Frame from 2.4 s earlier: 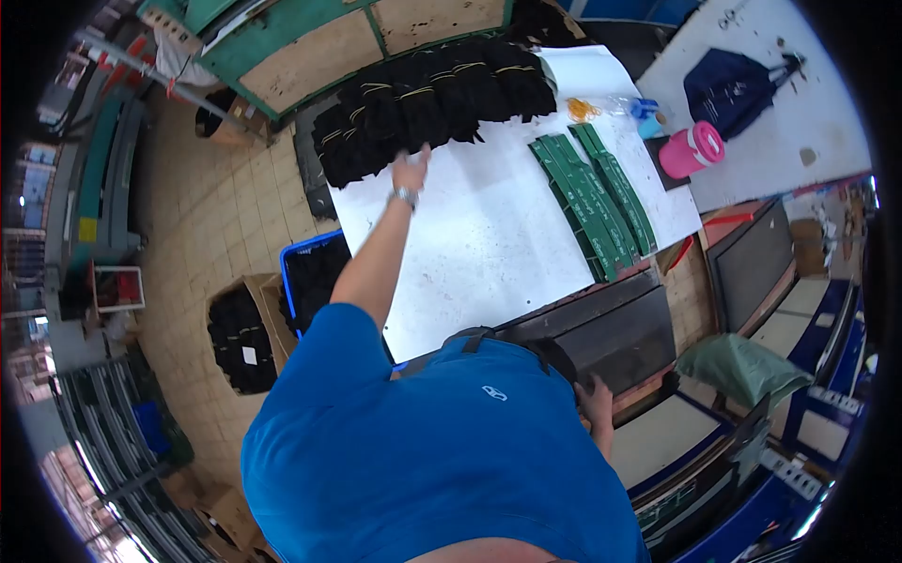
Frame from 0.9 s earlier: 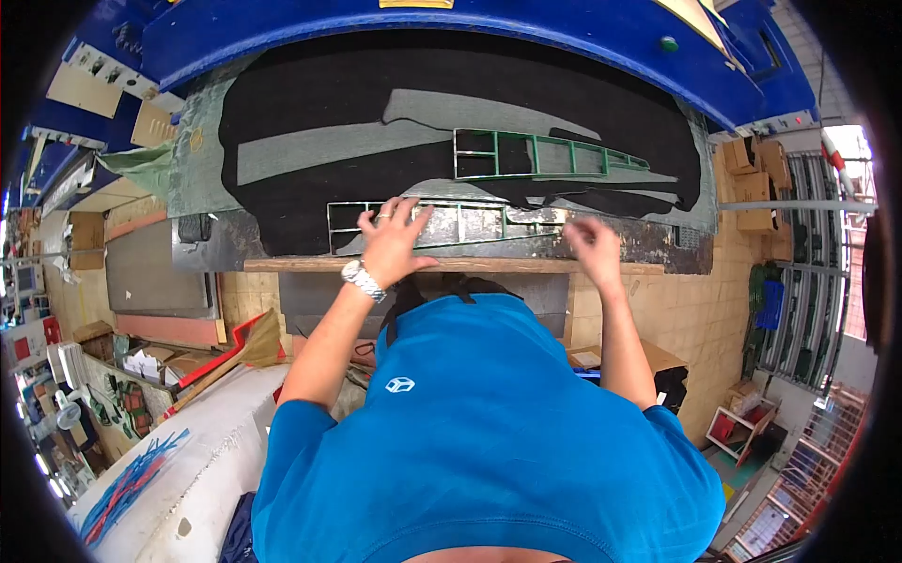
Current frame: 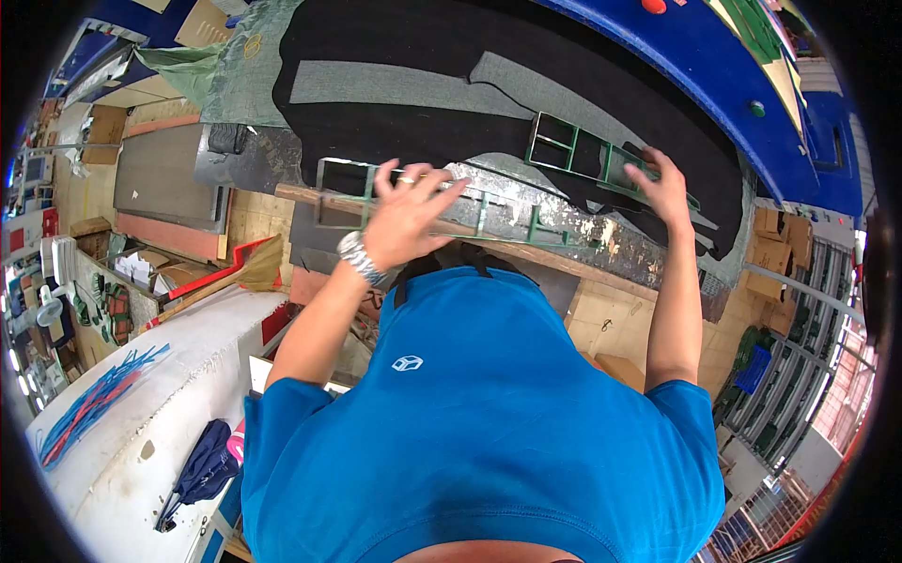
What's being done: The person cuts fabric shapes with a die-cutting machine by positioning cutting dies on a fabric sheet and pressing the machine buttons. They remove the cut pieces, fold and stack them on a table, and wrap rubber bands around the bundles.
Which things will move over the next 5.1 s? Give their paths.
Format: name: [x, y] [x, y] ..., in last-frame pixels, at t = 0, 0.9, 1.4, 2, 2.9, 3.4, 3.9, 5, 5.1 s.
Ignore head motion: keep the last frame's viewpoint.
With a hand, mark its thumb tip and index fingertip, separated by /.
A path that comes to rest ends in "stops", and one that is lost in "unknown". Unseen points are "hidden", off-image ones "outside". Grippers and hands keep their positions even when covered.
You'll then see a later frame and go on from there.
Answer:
long green cutting die: [444, 205] [294, 316] [298, 441] [303, 433] [308, 408] [303, 413] stops
long green cutting die: [609, 163] [604, 181] [287, 393] [291, 423] [289, 431] [292, 415] stops
large black fabric sheet: [514, 91] [514, 91] [514, 91] [514, 91] [514, 91] [514, 91] [558, 100] [502, 94] [504, 96]
left hand: [445, 238]/[468, 182] [344, 377]/[300, 342] [325, 456]/[306, 440] [300, 442]/[305, 441] [308, 403]/[309, 406] [275, 355]/[270, 350] [270, 88]/[263, 85] [282, 59]/[265, 76] [276, 71]/[259, 89]
right hand: [626, 176]/[642, 146] [650, 165]/[626, 162] [328, 394]/[324, 381] [287, 423]/[288, 420] [283, 408]/[277, 407] [512, 164]/[517, 157] [726, 209]/[715, 209] [711, 209]/[708, 214] [710, 217]/[707, 222]

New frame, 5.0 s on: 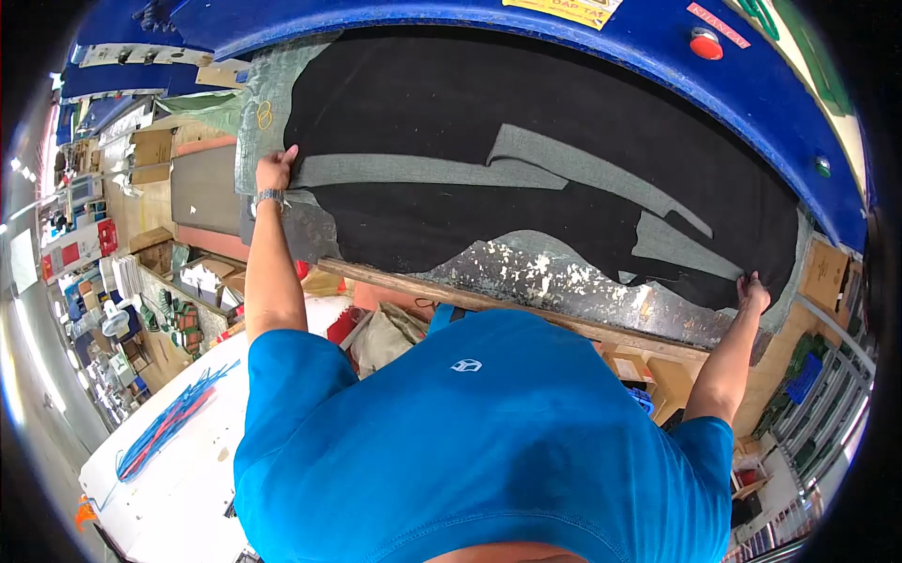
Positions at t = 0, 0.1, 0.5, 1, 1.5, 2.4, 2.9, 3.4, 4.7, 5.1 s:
large black fabric sheet: [528, 162] [530, 166] [549, 175] [600, 187] [661, 222] [640, 189] [646, 208] stops
left hand: [297, 146]/[286, 161] [294, 160]/[284, 175] [287, 187]/[277, 200] [512, 243]/[509, 222] [620, 300]/[631, 280] [617, 330]/[619, 316] unknown
right hand: [753, 270]/[749, 274] [749, 281]/[745, 285] [736, 313]/[732, 324] [769, 320]/[762, 333] [764, 325]/[768, 327] [768, 331]/[782, 324] unknown

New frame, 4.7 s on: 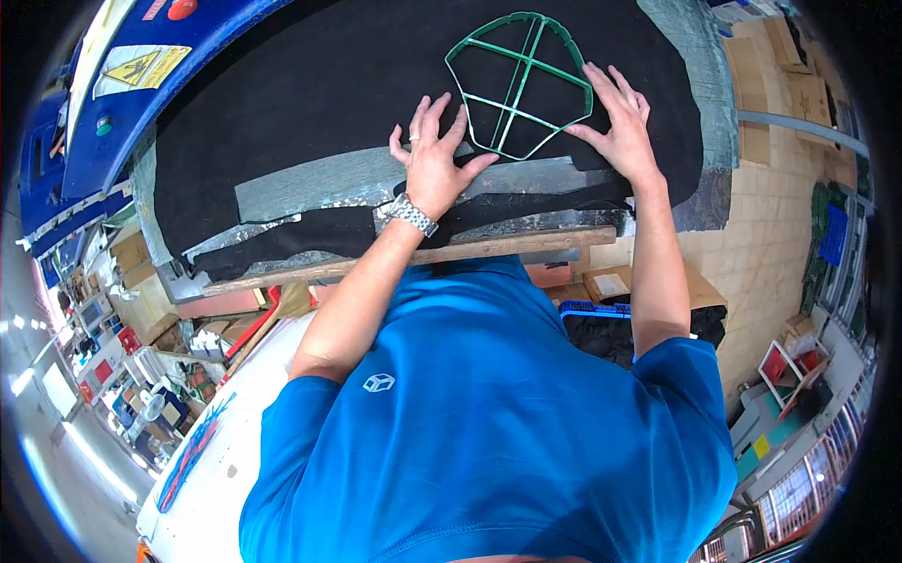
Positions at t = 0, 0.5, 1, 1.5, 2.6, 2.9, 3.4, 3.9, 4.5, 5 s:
sliding press tray with wooden edge: [416, 155] [416, 155] [416, 155] [416, 155] [416, 155] [416, 155] [416, 155] [378, 116] [376, 123] [377, 115]
left hand: [493, 161]/[466, 112] [492, 163]/[468, 117] [427, 175]/[415, 146] [331, 203]/[328, 187] [380, 155]/[323, 122] [378, 150]/[327, 119] [374, 146]/[325, 120] [383, 253]/[373, 231] [378, 216]/[371, 199] [370, 210]/[366, 193]

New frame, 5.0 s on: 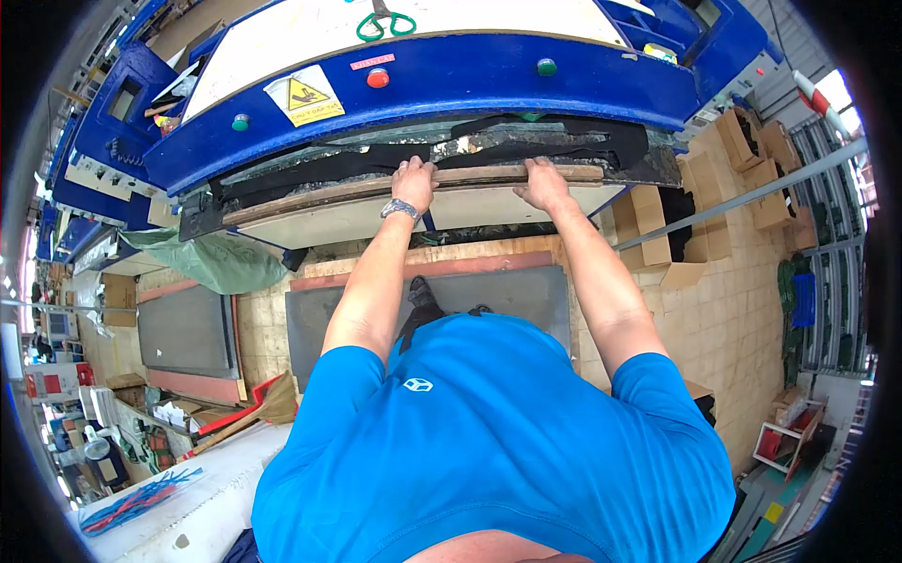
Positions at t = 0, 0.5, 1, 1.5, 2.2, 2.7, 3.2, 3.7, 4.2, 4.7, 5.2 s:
green shield-shaped cutting die: [531, 117] [536, 123] [558, 133] [591, 146] [580, 141] stops
green shield-shaped cutting die: [452, 100] [452, 100] [452, 100] [452, 100] [447, 125] [517, 134] stops
black cut fabric piece: hidden hidden [535, 188] [479, 220] [393, 257] [380, 246] [380, 246] [380, 246] [380, 246] [396, 246] [392, 257]
black cut fabric piece: hidden hidden hidden hidden [443, 155] [454, 156] [454, 153] [419, 178] [383, 242] [389, 242] [386, 249]
sliding press tray with wooden edge: [430, 152] [403, 222] stops
left hand: [433, 186]/[433, 172] [469, 178]/[467, 176] [531, 172]/[527, 185] [482, 192]/[471, 185] [396, 192]/[390, 189] [436, 167]/[430, 166] [438, 171]/[427, 165] [440, 207]/[407, 180] [360, 265]/[368, 258] [361, 269]/[371, 283] [372, 253]/[341, 242]
right hand: [519, 190]/[529, 165] [526, 149]/[537, 122] [572, 147]/[565, 128] [587, 183]/[587, 153] [469, 155]/[461, 136] [523, 173]/[524, 146] [439, 132]/[437, 123] [417, 158]/[410, 149] [394, 200]/[398, 193] [390, 201]/[396, 189] [379, 209]/[375, 202]

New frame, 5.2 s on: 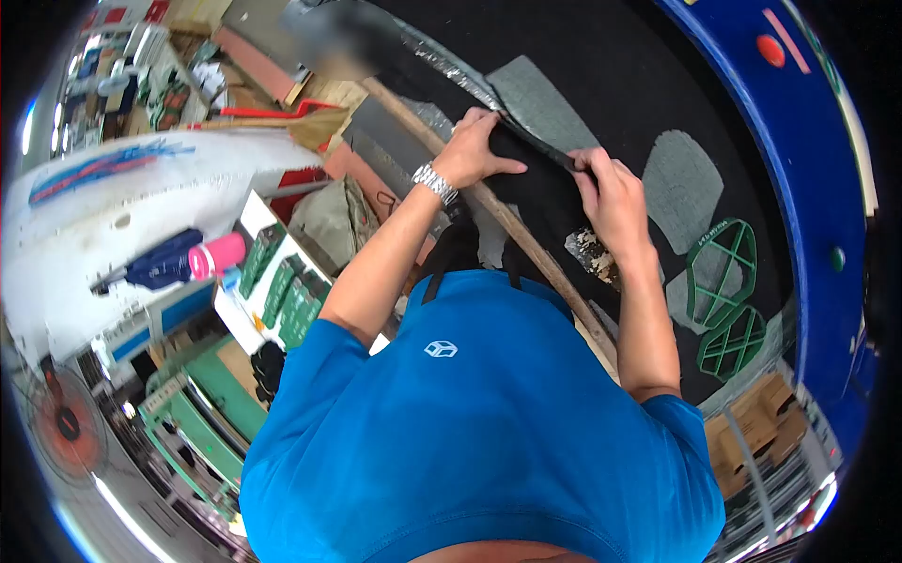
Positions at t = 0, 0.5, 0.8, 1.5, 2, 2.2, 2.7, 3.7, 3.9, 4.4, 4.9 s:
green shield-shaped cutting die: [720, 273] [720, 273] [720, 273] [720, 273] [720, 273] [720, 273] [766, 236] [626, 20] outside outside outside
black cut fabric piece: [530, 183] [463, 202] [418, 315] [434, 390] [434, 390] hidden hidden hidden hidden hidden hidden
black cut fabric piece: [534, 183] [443, 215] [411, 321] [434, 390] [434, 390] hidden hidden hidden hidden hidden hidden
left hand: [518, 167]/[504, 115] [440, 268]/[439, 233] [393, 345]/[398, 333] [450, 383]/[455, 375] [407, 346]/[411, 342] [384, 313]/[387, 311] [459, 161]/[458, 154] outside outside outside outside
right hand: [579, 170]/[585, 162] [412, 160]/[415, 150] [395, 274]/[394, 263] [383, 309]/[381, 296] [496, 305]/[506, 296] [659, 296]/[670, 289] [741, 279]/[767, 239] [615, 64]/[615, 23] [562, 20]/outside [566, 27]/outside outside

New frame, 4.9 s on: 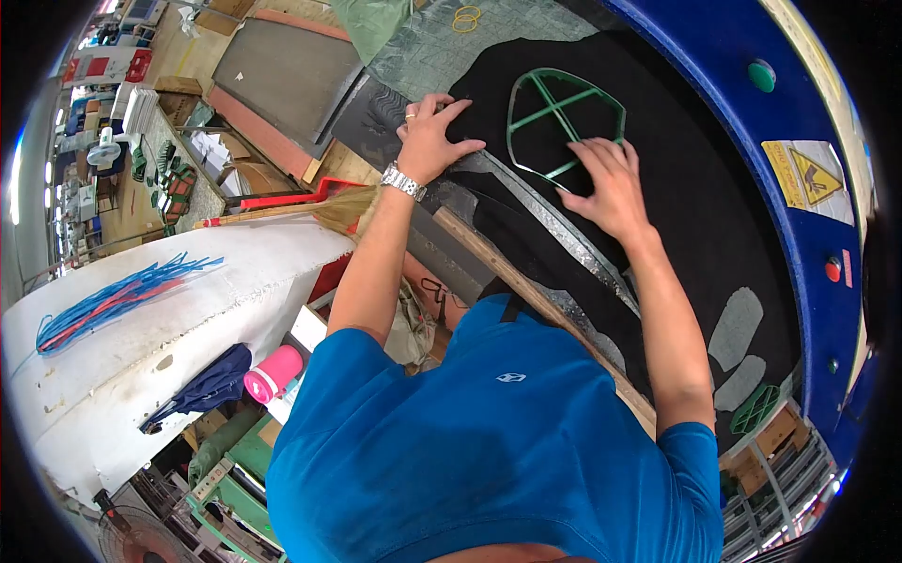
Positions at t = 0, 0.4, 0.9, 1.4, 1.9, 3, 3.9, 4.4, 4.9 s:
green shield-shaped cutting die: [754, 408] [754, 408] [754, 408] [754, 408] [754, 408] [761, 349] [656, 177] stops
green shield-shaped cutting die: [565, 129] [539, 115] [541, 123] [541, 124] [553, 123] [553, 123] [551, 116] stops
left hand: [477, 144]/[468, 104] [481, 153]/[473, 111] [485, 154]/[476, 114] [486, 152]/[478, 109] [483, 151]/[466, 112] [539, 210]/[523, 180] [504, 148]/[483, 118] stops
right hand: [571, 192]/[575, 145] [561, 187]/[583, 138] [553, 196]/[575, 182] [557, 196]/[575, 173] [631, 272]/[651, 244] [730, 391]/[756, 364] [654, 250]/[671, 193] [654, 251]/[685, 207] [653, 250]/[685, 209]

